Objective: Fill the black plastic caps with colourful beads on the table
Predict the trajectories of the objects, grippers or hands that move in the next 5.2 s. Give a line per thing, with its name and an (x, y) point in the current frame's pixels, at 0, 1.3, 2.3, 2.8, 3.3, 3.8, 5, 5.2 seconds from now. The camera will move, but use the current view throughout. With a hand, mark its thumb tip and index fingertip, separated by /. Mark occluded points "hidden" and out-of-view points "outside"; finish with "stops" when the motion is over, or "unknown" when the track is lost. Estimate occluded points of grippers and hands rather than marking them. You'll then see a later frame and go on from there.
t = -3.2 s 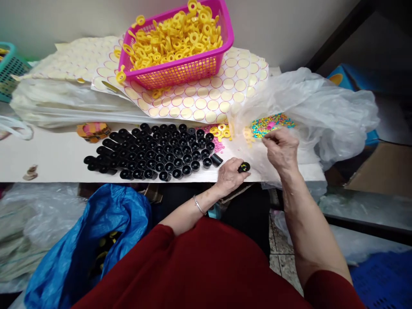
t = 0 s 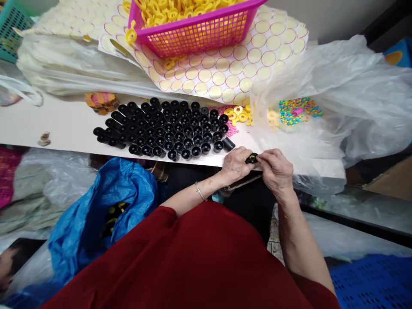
black plastic cap: (252, 158) (252, 159) (256, 157) (256, 157) hidden hidden (255, 171) hidden
yellow plastic ring lid: hidden hidden (261, 177) (258, 171) (255, 155) (255, 155) (260, 170) (262, 187)
left hand: (256, 161)/(250, 162) (253, 162)/(251, 159) (256, 183)/(262, 169) (269, 160)/(255, 169) (255, 144)/(248, 155) (259, 149)/(249, 156) (270, 186)/(259, 172) (264, 206)/(265, 188)
right hand: (259, 157)/(255, 159) (250, 128)/(243, 129) (257, 181)/(260, 175) (254, 173)/(254, 164) (250, 158)/(251, 157) (253, 156)/(253, 152) (276, 162)/(262, 167) (276, 167)/(256, 175)

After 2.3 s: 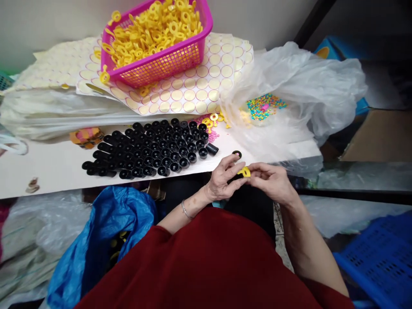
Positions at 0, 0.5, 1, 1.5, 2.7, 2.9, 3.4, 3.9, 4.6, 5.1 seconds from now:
black plastic cap: (237, 155) (237, 155) hidden hidden (239, 168) hidden hidden hidden hidden hidden
yellow plastic ring lid: (245, 173) (241, 168) (237, 155) (237, 154) (243, 166) (249, 182) (248, 193) (241, 193) (237, 196) (230, 194)
left hand: (243, 179)/(245, 165) (246, 156)/(239, 167) (233, 145)/(230, 155) (239, 148)/(233, 156) (254, 179)/(243, 169) (253, 199)/(252, 182) (250, 202)/(252, 195) (242, 205)/(245, 194) (239, 208)/(240, 198) (235, 201)/(236, 194)
right hand: (242, 177)/(244, 171) (239, 171)/(236, 162) (234, 157)/(235, 157) (234, 156)/(235, 152) (253, 156)/(245, 163) (253, 160)/(242, 171) (247, 200)/(238, 183) (237, 201)/(230, 183) (236, 210)/(224, 189) (227, 196)/(223, 184)

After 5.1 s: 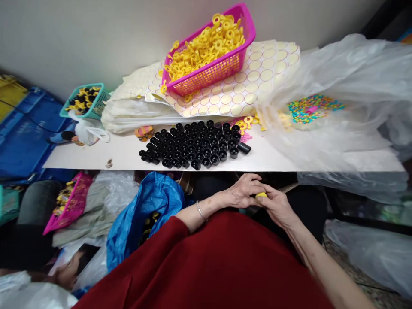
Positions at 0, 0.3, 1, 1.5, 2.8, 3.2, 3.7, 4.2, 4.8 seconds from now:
yellow plastic ring lid: (261, 197) (263, 187) hidden hidden hidden hidden hidden hidden hidden
small pink scoop: (312, 109) (312, 109) (312, 109) (312, 109) (312, 109) (312, 109) hidden hidden (292, 117)
black plastic cap: (244, 149) (244, 149) (264, 153) (284, 158) (263, 160) (267, 155) (280, 144) (280, 142) (278, 141)
left hand: (266, 206)/(269, 198) (251, 186)/(260, 180) (253, 148)/(260, 151) (280, 159)/(293, 156) (266, 163)/(264, 157) (269, 160)/(268, 156) (277, 148)/(280, 143) stops
right hand: (257, 196)/(253, 184) (256, 186)/(259, 183) (283, 183)/(281, 182) (284, 157)/(282, 156) (253, 133)/(251, 133) (311, 114)/(305, 115) (311, 114)/(305, 114) unknown

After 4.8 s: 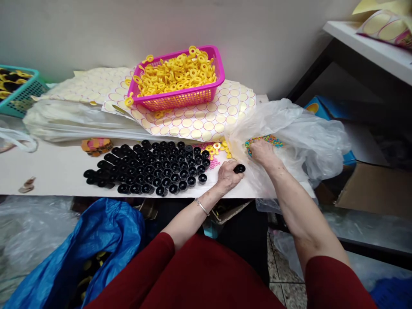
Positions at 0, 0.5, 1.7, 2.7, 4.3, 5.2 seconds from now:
small pink scoop: (250, 149) (254, 155) (255, 151) hidden (249, 143) (233, 180)
black plastic cap: (202, 179) (202, 179) (202, 179) (202, 179) (205, 174) (226, 183)
left hand: (240, 173)/(242, 169) (240, 172)/(243, 169) (235, 173)/(237, 170) (229, 181)/(231, 171) (205, 175)/(204, 175) (226, 185)/(229, 181)
right hand: (251, 149)/(249, 150) (250, 156)/(250, 153) (253, 151)/(253, 151) (259, 161)/(255, 150) (235, 145)/(239, 144) (233, 182)/(228, 183)

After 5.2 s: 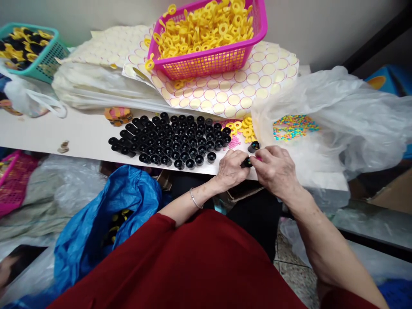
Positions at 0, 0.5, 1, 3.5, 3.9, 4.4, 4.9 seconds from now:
small pink scoop: (257, 158) (296, 140) (278, 133) hidden (286, 148) (260, 155) (270, 152)
black plastic cap: (247, 162) (242, 161) (243, 159) (247, 151) hidden hidden hidden
black plastic cap: (211, 157) (211, 157) (211, 157) (237, 153) (255, 156) (252, 161) (248, 161)
left hand: (245, 165)/(249, 161) (241, 164)/(244, 160) (243, 164)/(245, 157) (242, 158)/(242, 148) (258, 163)/(260, 145) (258, 167)/(262, 155) (253, 168)/(255, 156)
right hand: (255, 162)/(248, 163) (293, 141)/(292, 143) (271, 133)/(274, 135) unknown

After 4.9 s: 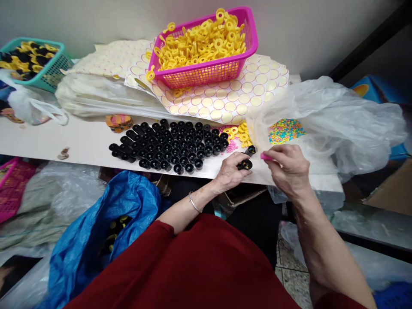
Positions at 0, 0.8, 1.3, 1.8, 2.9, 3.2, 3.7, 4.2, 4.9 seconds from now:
small pink scoop: (265, 156) (287, 152) (287, 152) hidden hidden (270, 130) (275, 149) (271, 152) hidden
black plastic cap: (245, 165) (240, 159) (241, 158) (240, 158) (240, 158) (240, 158) hidden hidden hidden
black plastic cap: (198, 164) (198, 164) (198, 164) (198, 164) (227, 166) (229, 164) (260, 153) (259, 155) (229, 164)
left hand: (250, 171)/(252, 160) (243, 164)/(242, 155) (243, 168)/(240, 155) (200, 176)/(198, 170) (229, 170)/(229, 161) (233, 166)/(233, 158) (263, 159)/(265, 150) (264, 162)/(265, 152) (231, 169)/(231, 162)
right hand: (267, 156)/(260, 155) (250, 154)/(250, 143) (251, 158)/(257, 142) (276, 145)/(282, 142) unknown

